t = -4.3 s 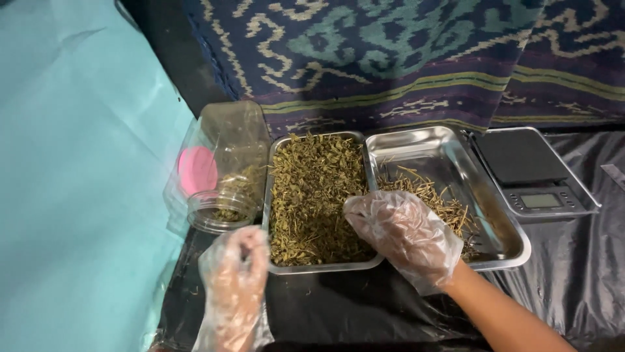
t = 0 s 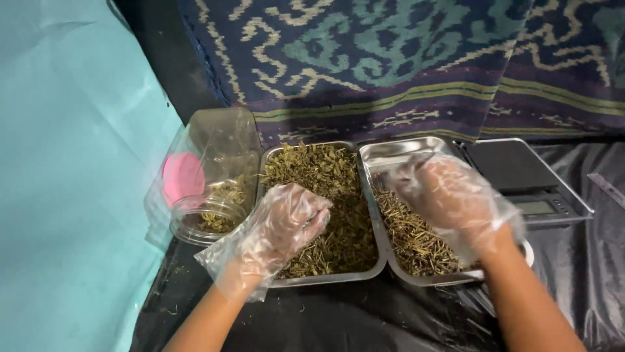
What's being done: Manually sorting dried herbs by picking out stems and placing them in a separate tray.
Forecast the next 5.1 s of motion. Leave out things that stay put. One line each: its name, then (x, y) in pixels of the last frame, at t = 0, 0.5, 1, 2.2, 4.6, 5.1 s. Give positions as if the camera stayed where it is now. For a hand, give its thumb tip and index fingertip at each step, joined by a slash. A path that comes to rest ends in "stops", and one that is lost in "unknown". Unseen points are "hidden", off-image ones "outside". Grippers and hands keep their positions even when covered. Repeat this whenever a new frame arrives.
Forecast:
left hand: (326, 209)/(320, 210) (287, 189)/(299, 196) (335, 218)/(331, 206) (310, 203)/(314, 198) (260, 245)/(252, 241) (178, 231)/(224, 228)
right hand: (404, 199)/(411, 183) (394, 189)/(358, 196) (351, 204)/(351, 209) (364, 191)/(339, 200) (390, 181)/(353, 184) (383, 179)/(345, 184)

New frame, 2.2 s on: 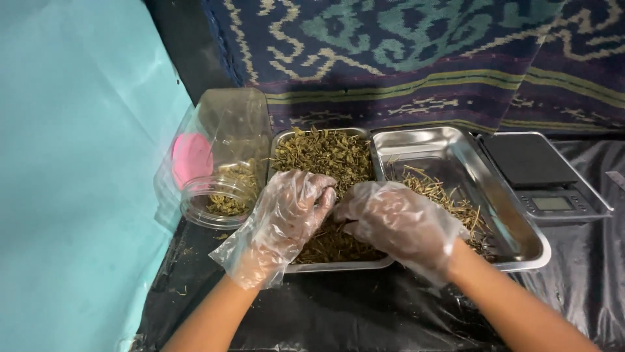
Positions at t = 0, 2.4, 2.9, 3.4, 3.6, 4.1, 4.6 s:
small dried herb leaf: hidden hidden hidden hidden hidden (291, 210) (226, 229)
left hand: (322, 191)/(327, 187) (271, 232)/(264, 227) (187, 214)/(234, 213) (272, 222)/(278, 211) (270, 215)/(264, 218) (284, 217)/(287, 209) (224, 245)/(230, 240)
right hand: (378, 182)/(354, 190) (407, 173)/(369, 174) (400, 170)/(362, 173) (373, 209)/(361, 208) (368, 208)/(358, 204) (369, 212)/(358, 206) (363, 210)/(356, 205)

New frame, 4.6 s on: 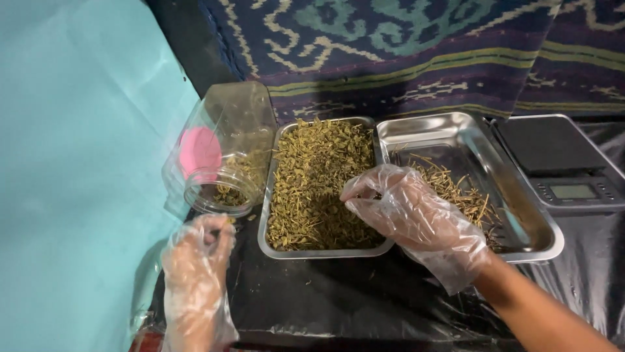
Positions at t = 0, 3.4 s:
left hand: (227, 236)/(234, 231) (303, 218)/(293, 234)

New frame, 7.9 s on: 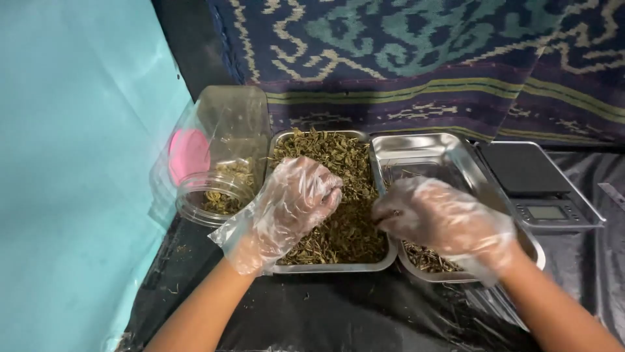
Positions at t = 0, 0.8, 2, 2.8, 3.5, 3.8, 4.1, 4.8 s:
left hand: (338, 186)/(331, 187) (329, 184)/(328, 180) (310, 162)/(317, 156) (308, 153)/(309, 156) (305, 157)/(310, 156) (309, 156)/(311, 158) (308, 157)/(309, 160) (311, 153)/(303, 159)
right hand: (389, 223)/(377, 215) (380, 194)/(378, 203) (384, 182)/(334, 188) (344, 212)/(346, 217) (327, 197)/(314, 203) (345, 176)/(341, 160) (317, 198)/(319, 184) (345, 209)/(336, 213)

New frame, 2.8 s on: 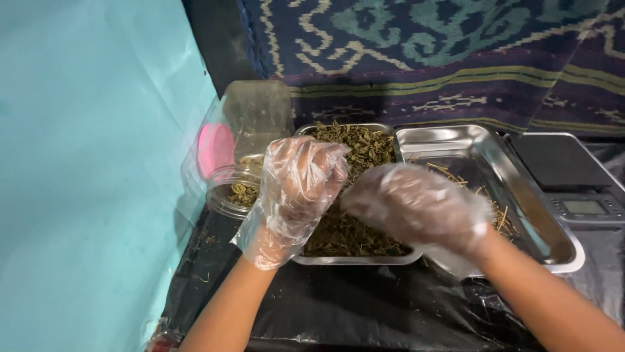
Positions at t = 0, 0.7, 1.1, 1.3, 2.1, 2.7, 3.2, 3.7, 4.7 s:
left hand: (333, 147)/(334, 151) (331, 151)/(335, 150) (334, 150)/(336, 153) (333, 152)/(334, 155) (336, 148)/(329, 154) (333, 158)/(344, 156) (355, 173)/(357, 168) (348, 195)/(368, 181) (278, 222)/(275, 222)
right hand: (368, 206)/(368, 212) (351, 192)/(339, 198) (369, 170)/(365, 154) (340, 193)/(341, 179) (368, 204)/(359, 208) (401, 213)/(381, 199) (412, 181)/(393, 180) (405, 187)/(388, 167) (419, 178)/(398, 160)

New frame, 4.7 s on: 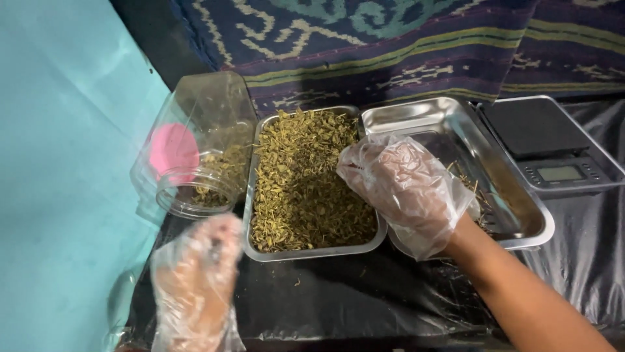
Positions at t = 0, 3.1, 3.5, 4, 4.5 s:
small dried herb sprig: hidden (281, 209) (327, 175) hidden hidden
left hand: (236, 219)/(238, 219) (269, 207)/(277, 207) (329, 178)/(324, 175) (318, 159)/(321, 159) (301, 169)/(305, 162)
right hand: (384, 159)/(362, 142) (358, 176)/(342, 165) (349, 188)/(336, 177) (407, 137)/(375, 146) (357, 142)/(315, 162)

